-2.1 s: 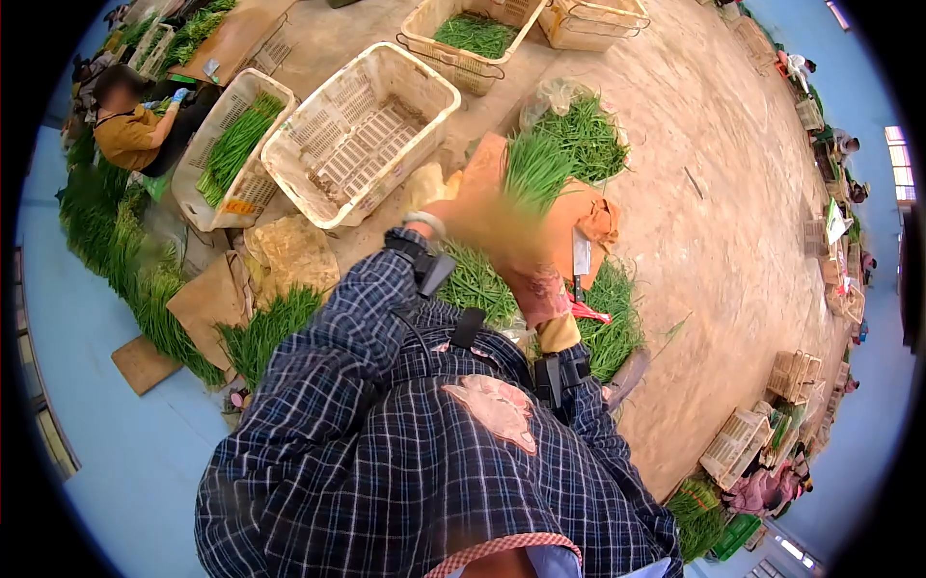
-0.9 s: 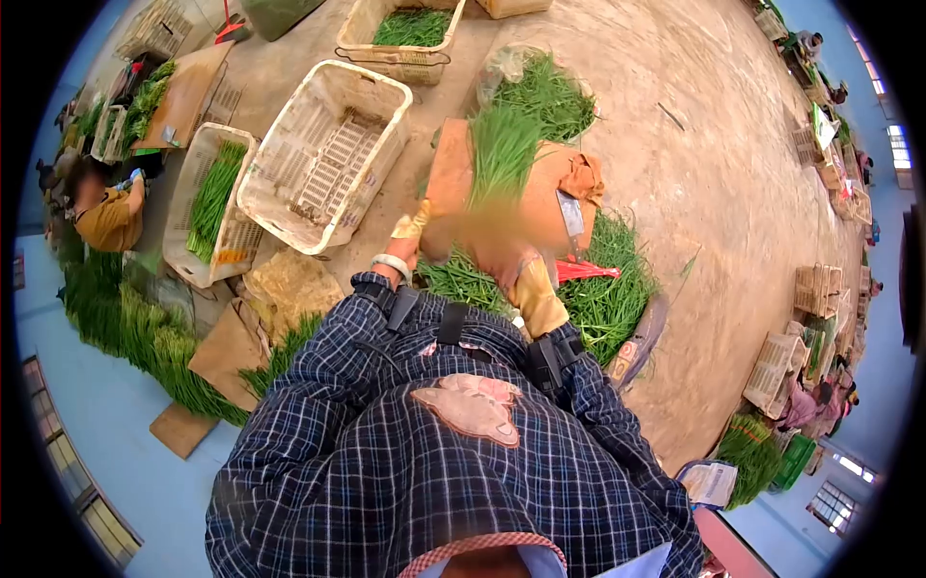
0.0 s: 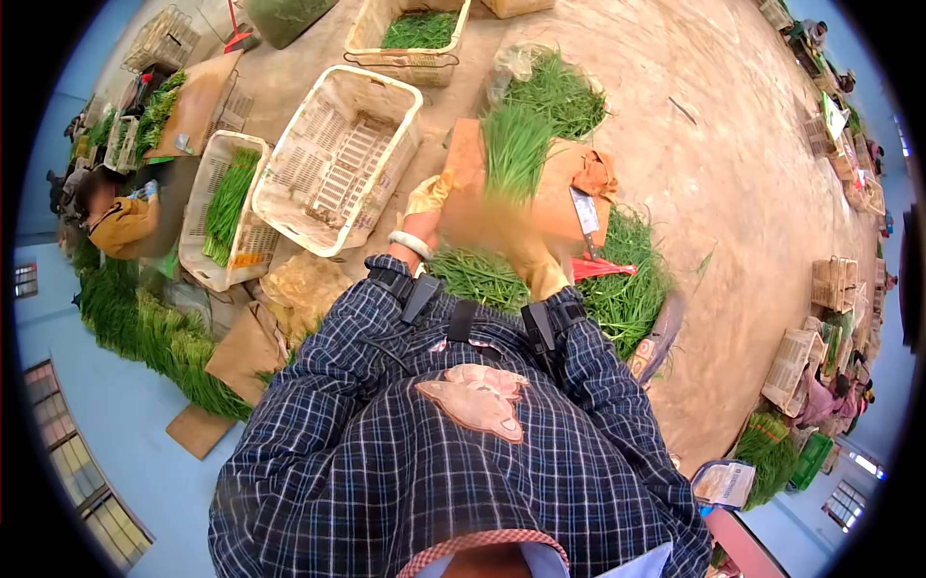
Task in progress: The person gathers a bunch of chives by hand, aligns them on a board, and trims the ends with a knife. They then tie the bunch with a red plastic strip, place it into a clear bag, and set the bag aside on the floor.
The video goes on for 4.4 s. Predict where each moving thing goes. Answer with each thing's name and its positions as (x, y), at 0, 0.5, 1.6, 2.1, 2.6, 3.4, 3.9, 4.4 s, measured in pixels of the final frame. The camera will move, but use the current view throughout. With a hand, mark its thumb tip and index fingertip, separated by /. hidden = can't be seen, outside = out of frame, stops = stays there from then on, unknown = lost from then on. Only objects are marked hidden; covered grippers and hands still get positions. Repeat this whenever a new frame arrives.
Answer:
reddish-brown work glove: hidden hidden hidden hidden (480, 255) (513, 253) (569, 203) (560, 199)
left hand: (446, 178)/(454, 182) (450, 195)/(456, 200) (443, 200)/(442, 192) (431, 209)/(432, 209) (474, 217)/(480, 225) (454, 225)/(448, 221) (440, 251)/(426, 243) (468, 279)/(457, 267)
right hand: (498, 219)/(492, 207) (501, 218)/(492, 219) (517, 221)/(511, 223) (515, 219)/(510, 224) (502, 256)/(499, 262) (556, 258)/(554, 252) (568, 205)/(575, 198) (561, 262)/(568, 258)

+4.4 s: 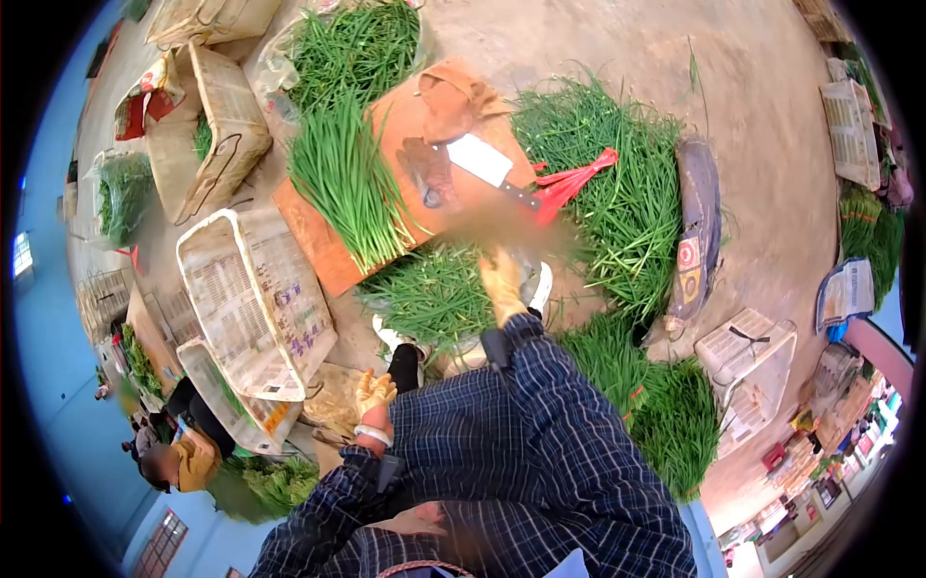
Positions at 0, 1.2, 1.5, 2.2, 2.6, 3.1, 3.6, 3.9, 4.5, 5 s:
red plastic strip: hidden (576, 184) (580, 222) (406, 340) (304, 315) (360, 276) (367, 280) (372, 283) (381, 289) (349, 231)
left hand: (382, 380)/(370, 367) (448, 330)/(442, 321) (526, 299)/(526, 288) (344, 333)/(354, 343) (320, 325)/(329, 320) (363, 280)/(366, 278) (390, 211)/(396, 217) (393, 210)/(395, 213) (363, 232)/(367, 228) (363, 229)/(347, 233)
right hand: (484, 258)/(492, 241) (565, 209)/(561, 204) (583, 263)/(577, 266) (451, 320)/(440, 328) (406, 231)/(414, 225) (402, 222)/(409, 219) (389, 224)/(397, 218) (405, 237)/(409, 232) (420, 225)/(421, 216) (385, 242)/(391, 229)

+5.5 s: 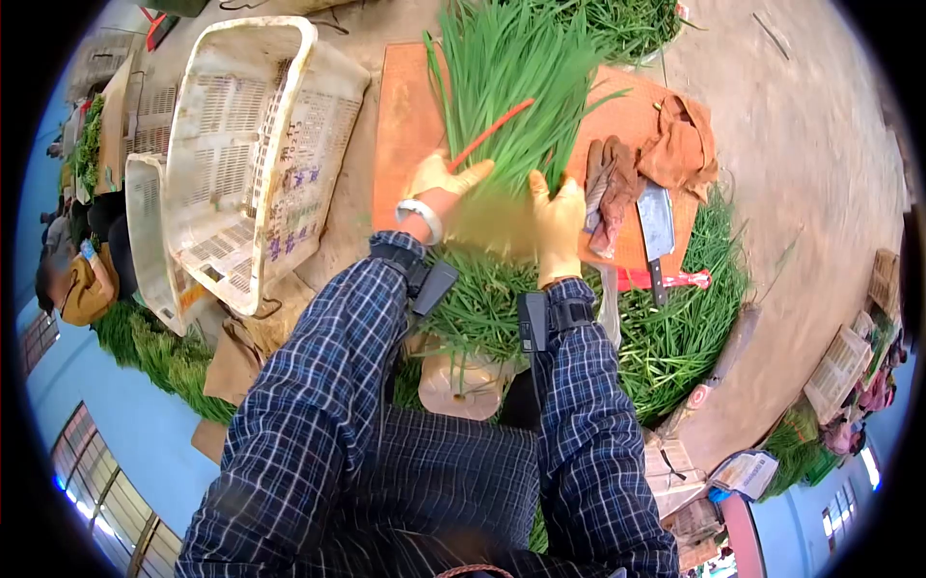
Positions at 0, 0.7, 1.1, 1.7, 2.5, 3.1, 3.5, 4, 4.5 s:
red plastic strip: (457, 160) (440, 247) (432, 232) (432, 160) (391, 252) (361, 287) (349, 281) (312, 357) (343, 484)
bunch of long green chives: (511, 123) (501, 139) (472, 139) (452, 138) (454, 120) stops
clear plastic bag of chive trimmings: (489, 299) (489, 299) (489, 299) (489, 299) (495, 304) (493, 317) (486, 316) (491, 354) (524, 447)
left hand: (494, 170)/(455, 156) (506, 189)/(500, 170) (482, 179)/(479, 168) (452, 182)/(431, 168) (404, 259)/(387, 269) (345, 300)/(346, 299) (343, 302)/(345, 300) (321, 339)/(331, 330) (345, 481)/(357, 474)
right hand: (532, 175)/(559, 177) (498, 177)/(498, 166) (479, 160)/(482, 151) (506, 210)/(511, 197) (587, 331)/(596, 328) (668, 371)/(660, 368) (596, 383)/(597, 366) (669, 452)/(650, 442) (705, 572)/(687, 561)

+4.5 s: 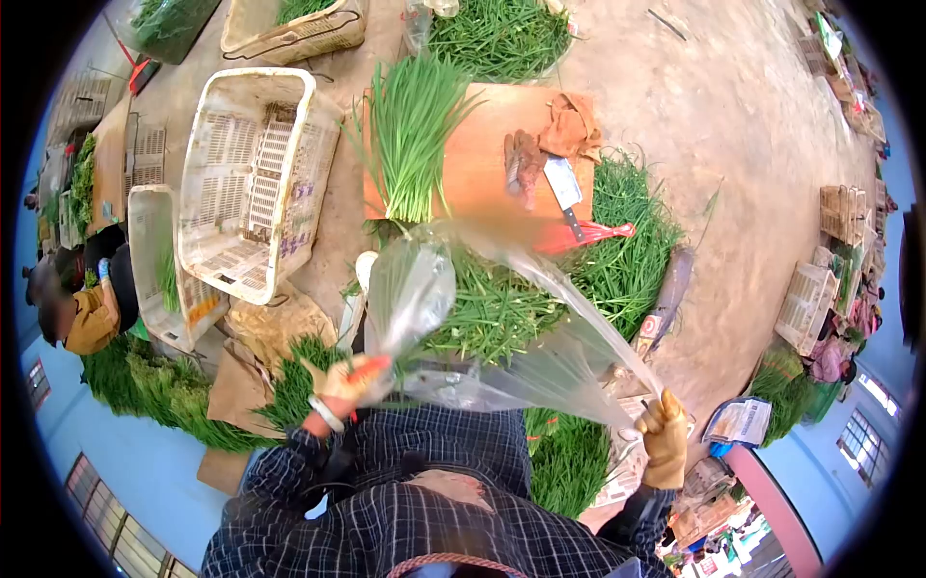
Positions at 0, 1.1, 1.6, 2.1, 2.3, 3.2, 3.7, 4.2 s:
red plastic strip: (366, 371) hidden hidden (616, 45) outside (513, 231) (449, 300) (319, 407)
clear plastic bag of chive trimmings: (489, 311) (714, 410) (795, 274) (663, 67) (643, 60) (624, 64) stops
left hand: (368, 366)/(376, 362) (699, 415)/(702, 419) (834, 174)/(825, 178) outside outside (521, 217)/(528, 206) (435, 278)/(443, 265) (306, 407)/(305, 388)
right hand: (671, 391)/(651, 388) (819, 470)/(808, 459) (900, 344)/(900, 330) (764, 142)/(761, 146) (733, 114)/(731, 116) (626, 307)/(618, 313) (630, 315)/(616, 315) (587, 284)/(576, 284)

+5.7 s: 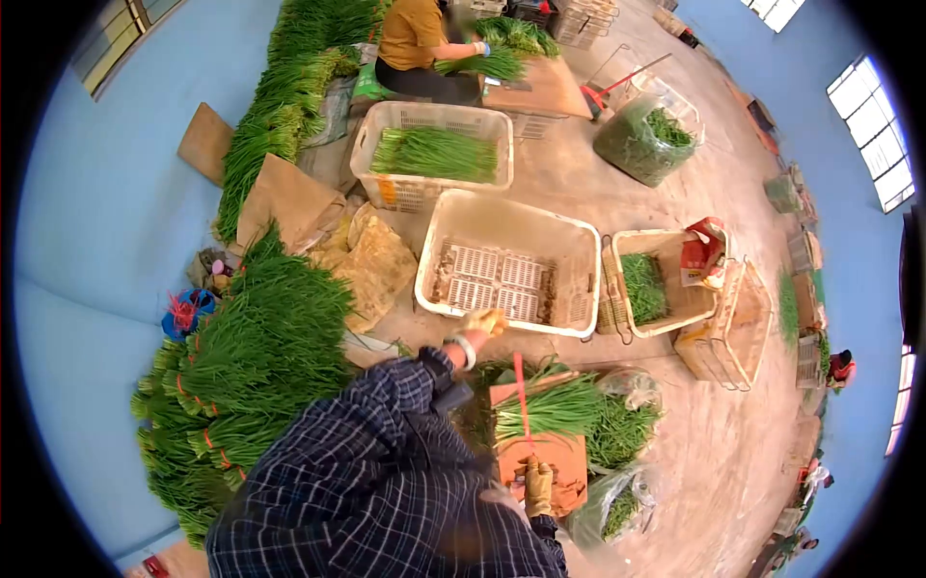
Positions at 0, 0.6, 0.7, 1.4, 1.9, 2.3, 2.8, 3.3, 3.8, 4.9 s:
red plastic strip: (522, 402) hidden hidden hidden hidden (607, 434) (603, 442) (573, 484) (549, 492) (581, 471)
left hand: (505, 320)/(511, 320) (674, 475)/(678, 463) (665, 443)/(668, 431) (656, 265)/(653, 252) (528, 366)/(529, 356) (360, 419)/(359, 416) (379, 408)/(384, 401) (393, 383)/(393, 372) (426, 380)/(433, 368) (461, 419)/(462, 409)
right hand: (533, 458)/(521, 464) (558, 485)/(547, 486) (551, 478)/(540, 479) (542, 457)/(531, 456) (531, 466)/(523, 466) (520, 440)/(514, 441) (591, 479)/(585, 478) (569, 497)/(562, 494) (551, 500)/(546, 494) (515, 485)/(514, 486)

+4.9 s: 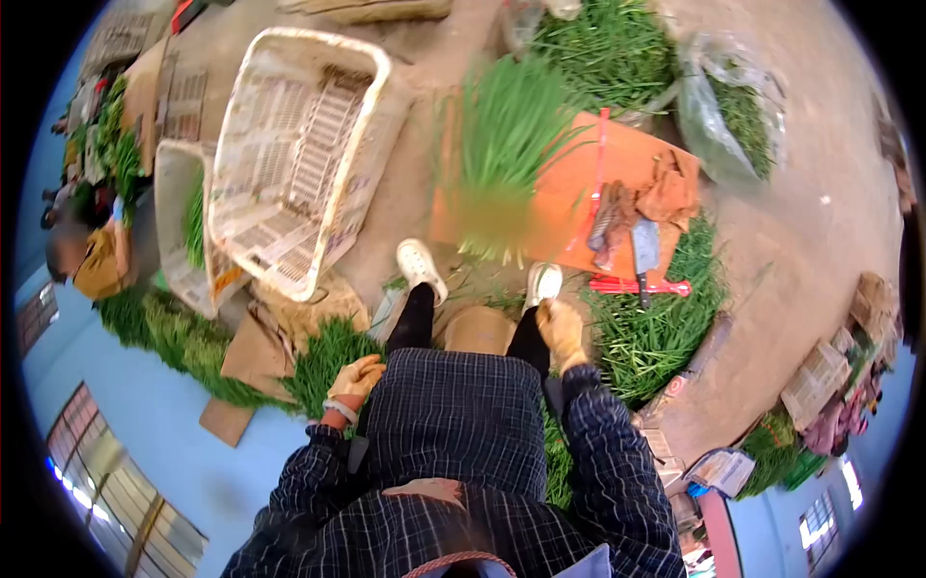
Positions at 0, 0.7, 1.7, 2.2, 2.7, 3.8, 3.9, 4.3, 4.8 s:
orange wooden cutting board: (567, 188) (567, 188) (567, 188) (560, 193) (543, 174) (271, 397) hidden hidden hidden
left hand: (379, 375)/(377, 357) (379, 367)/(381, 349) (390, 317)/(415, 311) (388, 289)/(401, 269) (395, 278)/(410, 261) (264, 371)/(277, 350) (248, 381)/(256, 360) (307, 472)/(305, 468) (396, 470)/(405, 460)
right hand: (543, 308)/(546, 308) (576, 404)/(578, 399) (555, 273)/(556, 264) (525, 250)/(531, 241) (546, 220)/(538, 209) (259, 397)/(262, 378) (240, 386)/(247, 385) (231, 368)/(236, 368) (232, 385)/(237, 385)

